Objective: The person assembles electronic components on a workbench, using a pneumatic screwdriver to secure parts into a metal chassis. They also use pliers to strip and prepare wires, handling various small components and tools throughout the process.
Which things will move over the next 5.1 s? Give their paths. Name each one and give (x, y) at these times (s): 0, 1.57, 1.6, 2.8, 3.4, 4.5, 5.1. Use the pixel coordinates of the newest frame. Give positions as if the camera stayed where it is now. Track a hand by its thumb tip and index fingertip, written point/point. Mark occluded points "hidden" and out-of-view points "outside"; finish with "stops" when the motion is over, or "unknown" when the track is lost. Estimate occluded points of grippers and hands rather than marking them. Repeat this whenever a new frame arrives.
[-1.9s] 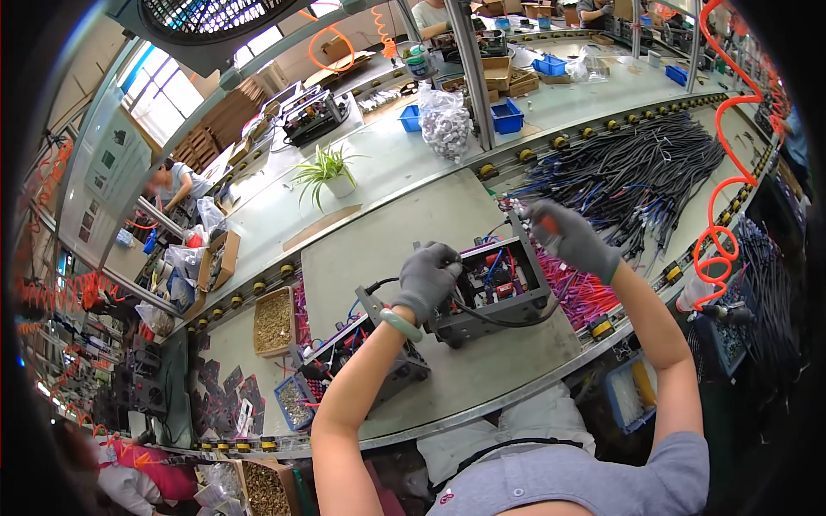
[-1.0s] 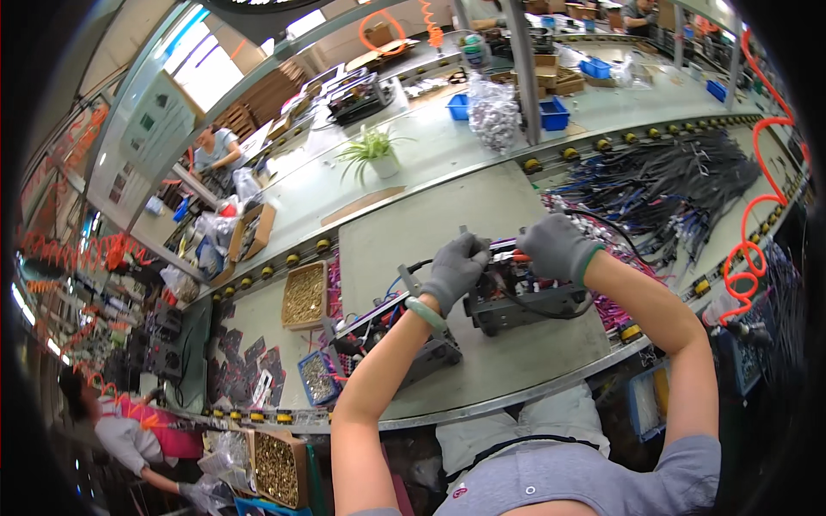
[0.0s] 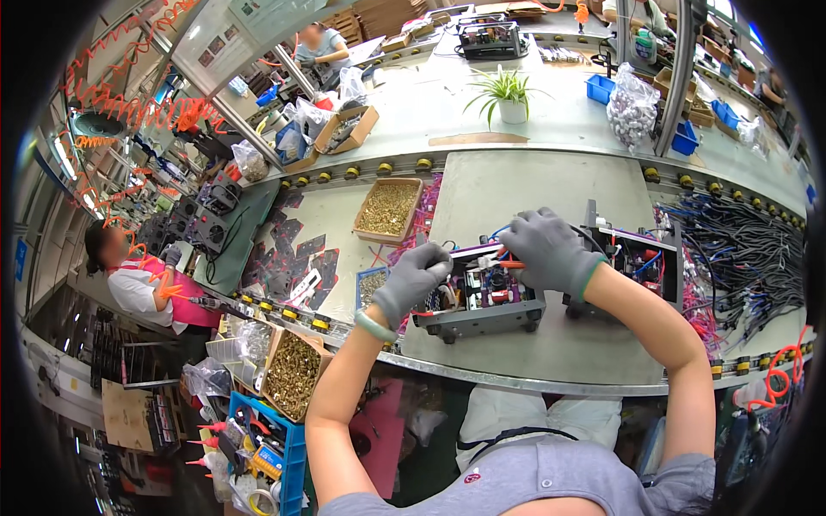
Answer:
red-handled cutting pliers: (508, 263) (593, 345) (590, 346) (613, 336) stops
silver pneumatic screwdriver: hidden hidden hidden (744, 423) (711, 364) (608, 346) (607, 349)
left hand: (450, 264)/(451, 263) (401, 374)/(404, 378) (393, 368)/(396, 370) (401, 255)/(402, 256) (355, 294)/(357, 290) (279, 358)/(285, 355) (279, 362)/(282, 352)
right hand: (519, 264)/(515, 247) (593, 356)/(601, 331) (594, 355)/(602, 331) (760, 432)/(766, 420) (691, 360)/(705, 335) (576, 359)/(583, 322) (576, 361)/(585, 322)

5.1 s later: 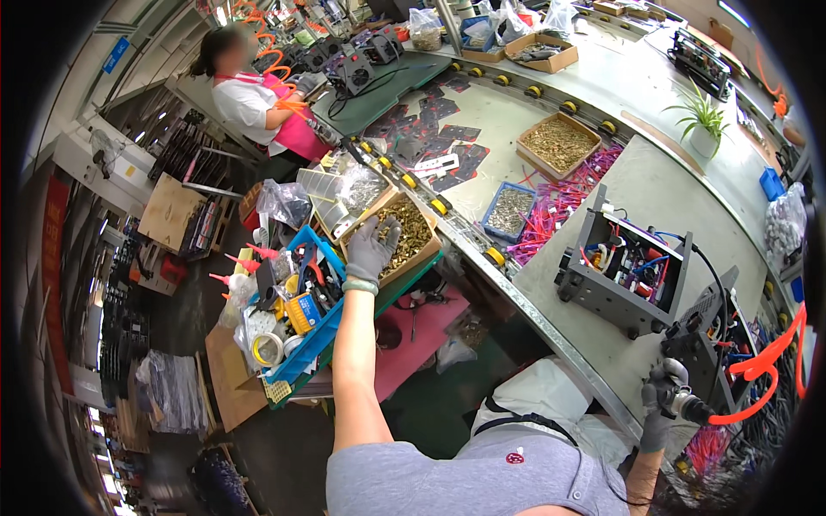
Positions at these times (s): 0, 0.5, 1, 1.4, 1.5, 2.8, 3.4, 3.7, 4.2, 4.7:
silver pneumatic screwdriver: (679, 397) (685, 383) (749, 404) (746, 409) (750, 396) (760, 349) (722, 246) (711, 240) (692, 228) (645, 182)
screwdriver bit with red collar: hidden hidden (703, 339) (704, 335) (696, 334) (699, 317) hidden hidden hidden hidden
left hand: (374, 222)/(380, 214) (553, 281)/(563, 287) (640, 307)/(653, 327) (646, 309)/(655, 325) (644, 306)/(659, 322) (605, 261)/(599, 236) (601, 252)/(594, 242) (602, 253)/(599, 242) (599, 254)/(589, 246) (611, 228)/(609, 231)
right hand: (643, 389)/(670, 361) (650, 373)/(674, 352) (724, 402)/(748, 350) (736, 408)/(748, 362) (747, 380)/(761, 345) (741, 335)/(749, 298) (680, 228)/(696, 213) (668, 221)/(686, 206) (647, 219)/(664, 201) (619, 199)/(628, 187)

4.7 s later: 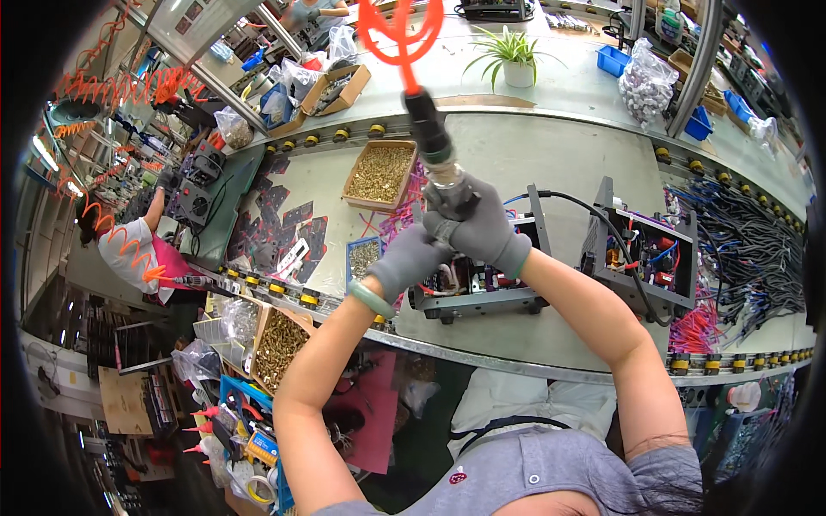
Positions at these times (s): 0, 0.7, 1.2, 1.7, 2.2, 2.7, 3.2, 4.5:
silver pneumatic screwdriver: (445, 181) (636, 325) (664, 333) (667, 312) (680, 310) (675, 303) (652, 279) (465, 235)
screwdriver bit with red collar: hidden (509, 325) (554, 323) (544, 324) (559, 316) (559, 314) (519, 299) hidden
left hand: (448, 238)/(451, 239) (484, 332)/(503, 343) (503, 319)/(525, 327) (518, 316)/(537, 323) (444, 278)/(436, 282) (446, 278)/(429, 276) (452, 296)/(446, 293) (472, 295)/(476, 283)
right hand: (427, 218)/(430, 199) (566, 352)/(580, 285) (618, 346)/(628, 289) (648, 318)/(645, 266) (658, 311)/(663, 257) (631, 307)/(642, 258) (596, 294)/(601, 236) (442, 280)/(442, 246)

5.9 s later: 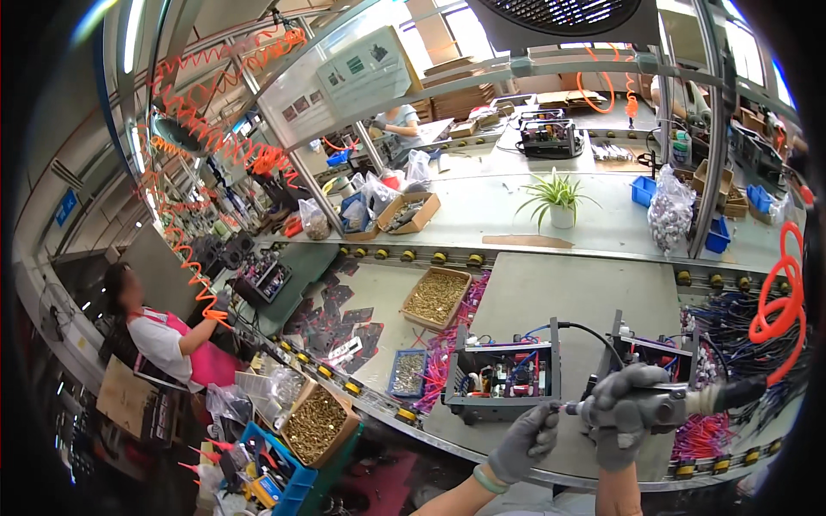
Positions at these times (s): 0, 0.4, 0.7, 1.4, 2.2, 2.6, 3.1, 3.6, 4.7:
silver pneumatic screwdriver: (661, 408) (704, 428) (715, 429) (749, 440) (740, 426) (739, 423) (757, 408) (727, 323) (654, 288)
screwdriver bit with red collar: (560, 408) (614, 418) (630, 417) (680, 418) (666, 418) (664, 418) (684, 396) hidden hidden
left hand: (539, 404)/(557, 406) (589, 405)/(604, 413) (604, 402)/(615, 412) (623, 350)/(632, 346) (622, 359)/(621, 359) (624, 368)/(619, 358) (626, 368)/(617, 361) (623, 363)/(616, 360) (611, 332)/(614, 331)
right hand: (622, 413)/(642, 375) (679, 439)/(696, 392) (713, 420)/(722, 387) (741, 436)/(751, 406) (723, 421)/(732, 393) (720, 416)/(730, 391) (742, 394)/(754, 374) (692, 314)/(709, 302) (638, 307)/(646, 292)

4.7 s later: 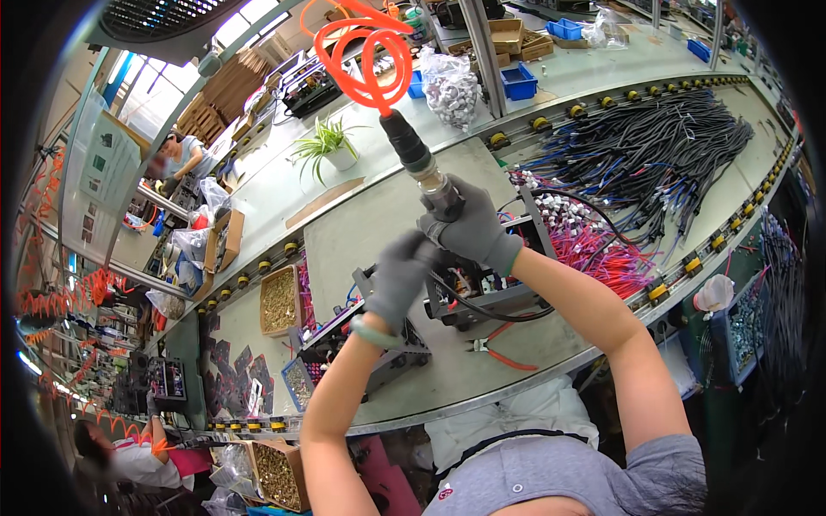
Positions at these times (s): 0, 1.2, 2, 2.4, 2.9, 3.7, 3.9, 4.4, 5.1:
silver pneumatic screwdriver: (435, 186) (597, 327) (644, 311) (695, 316) (676, 301) (613, 248) (585, 235) (455, 234) (553, 255)
screwdriver bit with red collar: hidden (482, 339) (521, 326) (571, 321) (564, 315) (504, 285) (493, 273) (483, 293) (470, 320)
black power cable: (483, 311) (483, 311) (464, 296) (474, 269) (458, 158) stops
left hand: (425, 250)/(431, 245) (462, 327)/(485, 340) (496, 318)/(495, 289) (503, 267)/(502, 262) (445, 273)/(447, 247) (462, 296)/(461, 294) (468, 295)/(466, 295) (474, 287)/(474, 275) (481, 322)/(481, 305)
right hand: (427, 216)/(430, 195) (574, 350)/(572, 291) (655, 319)/(655, 255) (700, 331)/(705, 269) (687, 304)/(684, 253) (585, 259)/(587, 218) (538, 251)/(552, 215) (439, 267)/(443, 230) (542, 263)/(530, 212)

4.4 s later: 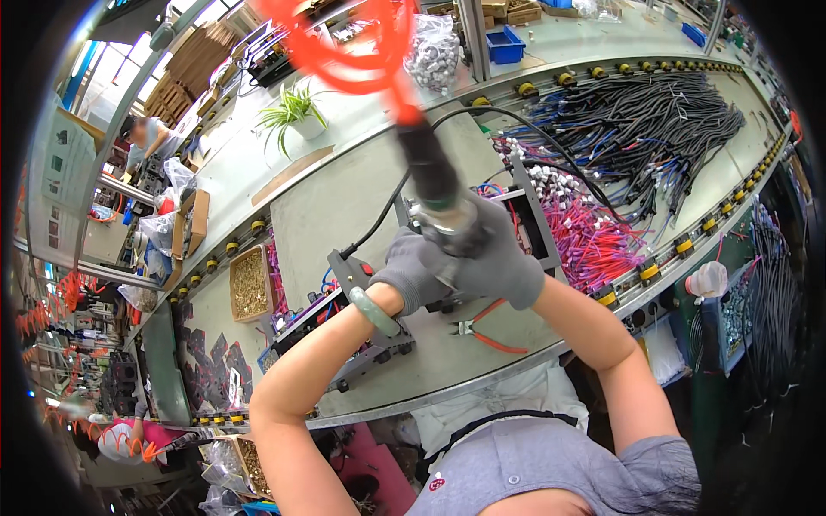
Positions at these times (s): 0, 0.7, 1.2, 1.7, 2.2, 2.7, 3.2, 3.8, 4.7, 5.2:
red-handled cutting pliers: (481, 329) (481, 329) (481, 329) (481, 329) (481, 329) (481, 329) (481, 329) (480, 337) (508, 323) (342, 447)
silver pneumatic screwdriver: (445, 213) (587, 243) (595, 259) (611, 254) (613, 251) (590, 294) (565, 273) stops
screwdriver bit with red collar: (476, 283) (458, 316) (480, 339) (460, 326) (456, 332) (449, 345) (476, 370) (431, 355) stops
left hand: (461, 265)/(460, 252) (472, 309)/(471, 290) (490, 339)/(479, 331) (461, 329)/(470, 330) (455, 335)/(471, 338) (450, 350)/(449, 339) (470, 376)/(471, 368) (431, 361)/(422, 353) (328, 425)/(326, 422) (328, 438)/(328, 433)
right hand: (425, 249)/(428, 206) (558, 258)/(543, 193) (626, 248)/(596, 197) (637, 237)/(616, 193) (616, 238)/(596, 199) (587, 276)/(590, 270) (504, 360)/(507, 335) (496, 345)/(487, 303) (527, 323)/(517, 302) (384, 438)/(370, 429)

